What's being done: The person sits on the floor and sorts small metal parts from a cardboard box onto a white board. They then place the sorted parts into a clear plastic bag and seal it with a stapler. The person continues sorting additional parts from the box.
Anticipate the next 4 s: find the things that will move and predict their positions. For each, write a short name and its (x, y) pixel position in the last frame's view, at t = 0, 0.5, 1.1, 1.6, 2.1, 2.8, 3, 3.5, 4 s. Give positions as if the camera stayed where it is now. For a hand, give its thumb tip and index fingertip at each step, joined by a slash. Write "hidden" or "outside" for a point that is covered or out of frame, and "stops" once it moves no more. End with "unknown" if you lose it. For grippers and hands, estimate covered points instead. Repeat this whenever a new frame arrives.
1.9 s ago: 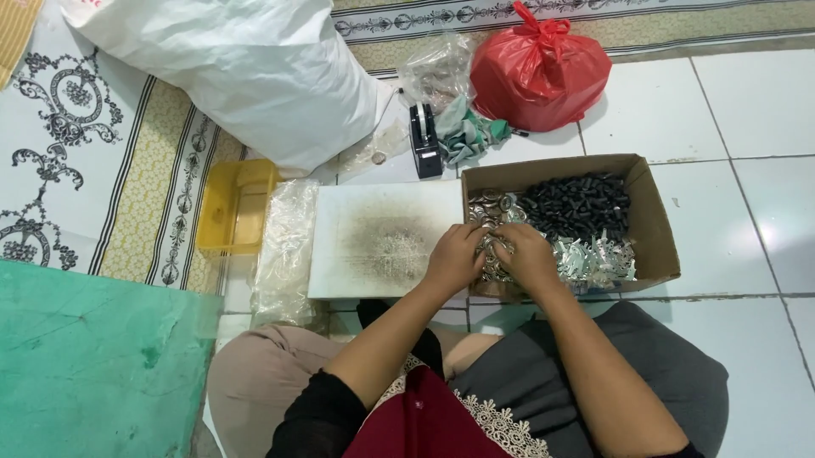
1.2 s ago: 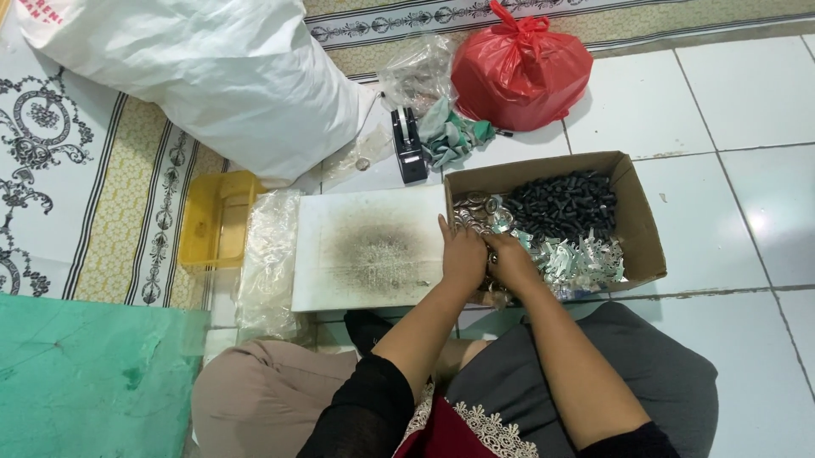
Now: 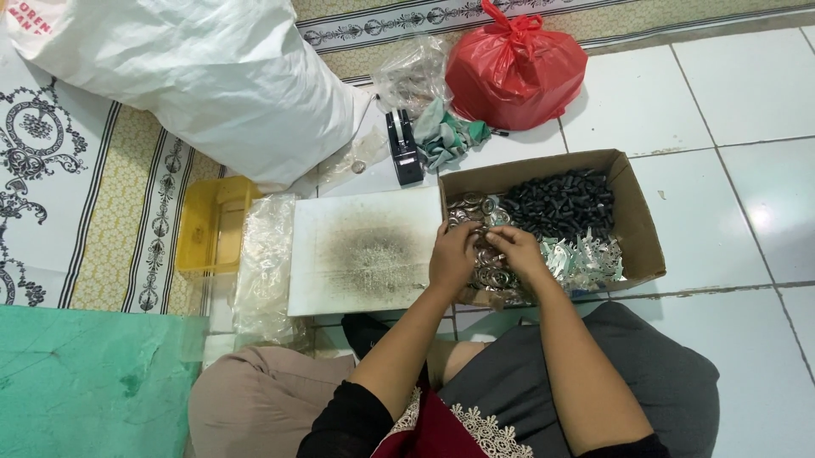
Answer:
bunch of round silver metal parts: (481, 234) (480, 230) (423, 247) (387, 246) stops
left hand: (474, 236)/(477, 226) (481, 238)/(469, 229) (419, 263)/(410, 255) (372, 256)/(366, 246) (356, 256)/(359, 239) (478, 263)/(486, 256) (483, 255)/(485, 256) (479, 258)/(477, 259) (480, 248)/(481, 246)
right hand: (489, 235)/(486, 230) (480, 236)/(490, 222) (424, 255)/(432, 234) (384, 257)/(396, 233) (386, 252)/(393, 233) (500, 250)/(505, 238) (498, 258)/(500, 244) (493, 261)/(490, 243) (493, 255)/(497, 244)

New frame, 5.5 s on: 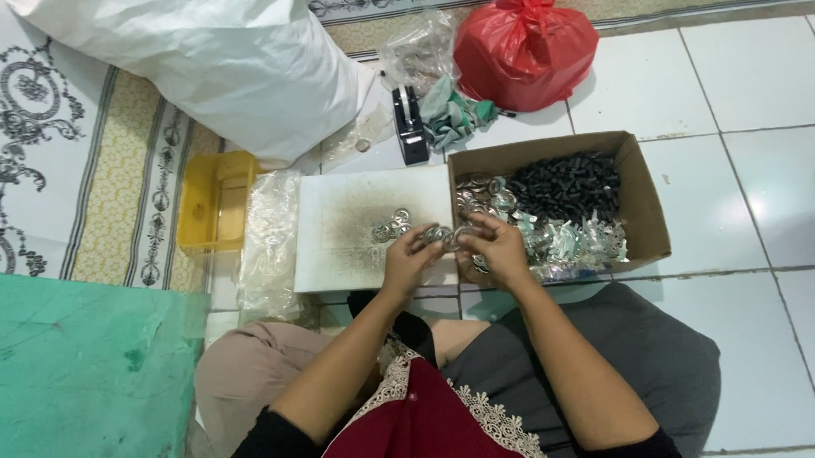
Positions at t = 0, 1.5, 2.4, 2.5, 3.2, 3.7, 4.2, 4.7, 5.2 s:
bunch of round silver metal parts: (448, 237) (399, 224) (394, 232) (394, 232) (394, 232) (394, 232) hidden hidden hidden
bunch of round silver metal parts: hidden hidden hidden hidden (490, 227) (480, 221) (398, 228) (382, 234) (393, 232)
left hand: (443, 242)/(431, 223) (414, 228)/(410, 213) (484, 247)/(482, 242) (483, 247)/(482, 242) (488, 230)/(482, 222) (480, 226)/(475, 215) (392, 229)/(390, 220) (371, 238)/(370, 226) (442, 235)/(445, 224)
right hand: (460, 239)/(468, 215) (464, 225)/(465, 206) (496, 259)/(489, 246) (495, 260)/(490, 247) (487, 240)/(493, 220) (485, 225)/(494, 206) (398, 230)/(399, 213) (387, 234)/(383, 219) (473, 212)/(472, 201)

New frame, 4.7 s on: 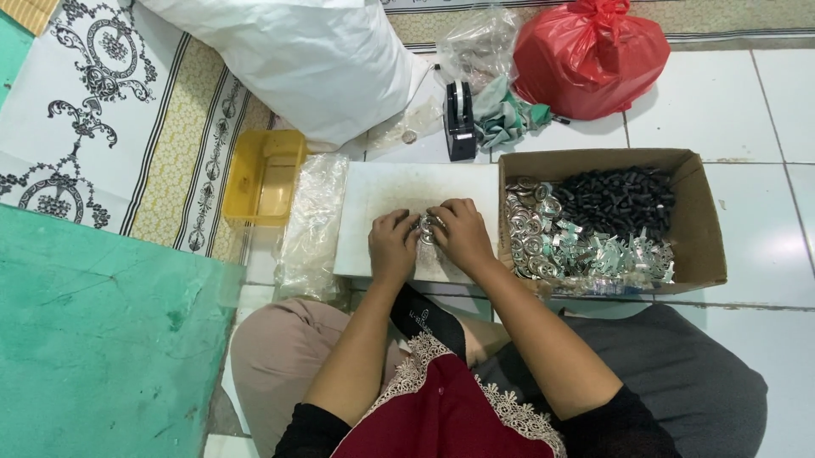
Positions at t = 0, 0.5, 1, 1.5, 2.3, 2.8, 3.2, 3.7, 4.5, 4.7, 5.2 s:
bunch of round silver metal parts: hidden hidden hidden hidden (537, 232) (479, 231) (435, 226) (435, 227) (443, 226) stops
left hand: (419, 231)/(418, 218) (495, 235)/(499, 224) (526, 251)/(524, 247) (525, 248)/(523, 251) (534, 234)/(527, 228) (472, 235)/(468, 233) (428, 234)/(419, 227) (425, 231)/(417, 219) (537, 263)/(540, 263) (531, 264)/(526, 262) (531, 256)/(532, 257)
right hand: (434, 228)/(432, 213) (524, 216)/(525, 205) (541, 254)/(538, 234) (538, 261)/(538, 241) (540, 238)/(551, 221) (485, 239)/(493, 219) (448, 235)/(452, 220) (450, 228)/(452, 205) (552, 259)/(544, 245) (543, 268)/(544, 248) (541, 273)/(542, 255)

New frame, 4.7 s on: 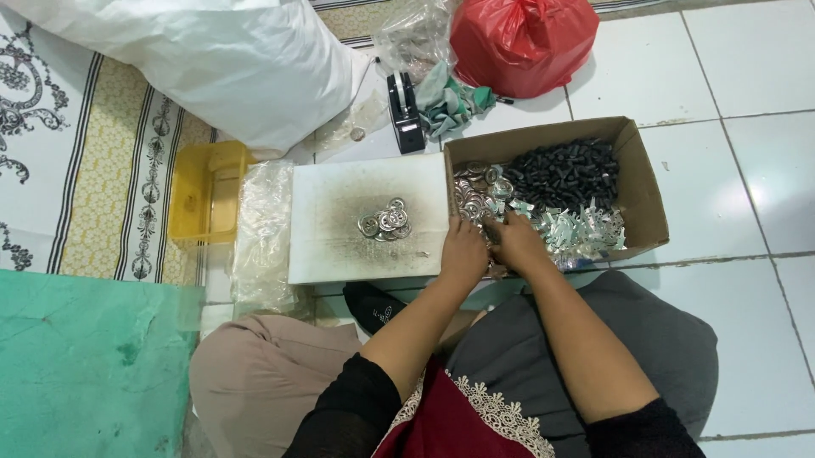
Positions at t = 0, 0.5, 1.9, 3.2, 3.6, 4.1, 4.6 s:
bunch of round silver metal parts: hidden (492, 237) (383, 220) stops
left hand: (478, 247)/(474, 246) (476, 240)/(478, 240) (372, 233)/(367, 223) (478, 247)/(483, 238) (478, 249)/(481, 250) (485, 240)/(487, 241) (495, 228)/(493, 214)
right hand: (492, 250)/(492, 229) (490, 254)/(491, 236) (391, 224)/(393, 210) (509, 233)/(501, 221) (501, 252)/(494, 238) (501, 253)/(497, 238) (502, 221)/(503, 219)

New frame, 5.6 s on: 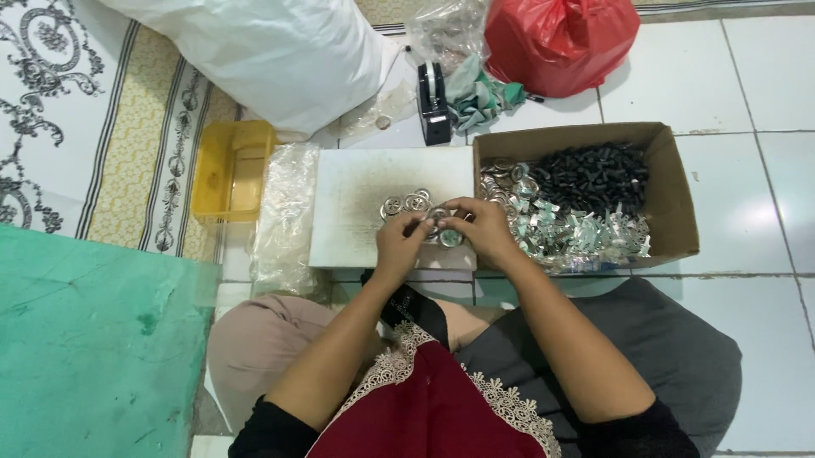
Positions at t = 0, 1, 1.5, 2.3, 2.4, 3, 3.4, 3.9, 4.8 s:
bunch of round silver metal parts: (442, 226) (400, 203) (403, 199) (408, 200) (408, 200) (408, 200) (408, 200) (408, 200) hidden
bunch of round silver metal parts: hidden hidden hidden hidden hidden hidden (519, 230) (516, 220) (401, 194)
left hand: (433, 220)/(427, 217) (391, 208)/(375, 194) (383, 206)/(384, 199) (514, 245)/(517, 245) (510, 245)/(512, 248) (509, 247)/(510, 250) (522, 231)/(517, 226) (515, 219)/(509, 222) (392, 200)/(383, 192)
right hand: (441, 222)/(444, 205) (411, 199)/(416, 182) (414, 202)/(416, 194) (525, 238)/(520, 231) (519, 255)/(518, 247) (523, 257)/(518, 250) (524, 241)/(524, 231) (521, 229)/(525, 214) (407, 207)/(407, 190)

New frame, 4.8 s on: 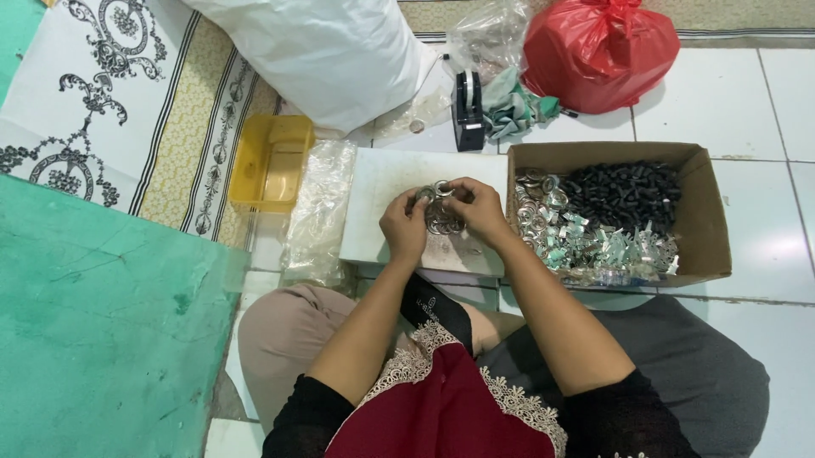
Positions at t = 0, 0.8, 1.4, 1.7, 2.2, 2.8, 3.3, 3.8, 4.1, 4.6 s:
small clear plastic bag: hidden hidden hidden (302, 208) (311, 213) (307, 224) (323, 239) (378, 228) (387, 258) (374, 275)
left hand: (427, 198)/(419, 190) (403, 199)/(402, 185) (313, 229)/(309, 215) (288, 236)/(271, 218) (299, 233)/(291, 226) (274, 209)/(297, 219) (319, 226)/(316, 205) (402, 242)/(363, 195) (390, 261)/(373, 259) (366, 266)/(360, 251)
right hand: (440, 206)/(442, 189) (442, 203)/(440, 194) (343, 233)/(339, 225) (305, 248)/(308, 220) (320, 242)/(322, 242) (317, 241)/(317, 237) (359, 221)/(365, 207) (412, 223)/(421, 212) (403, 258)/(404, 240) (384, 288)/(369, 249)

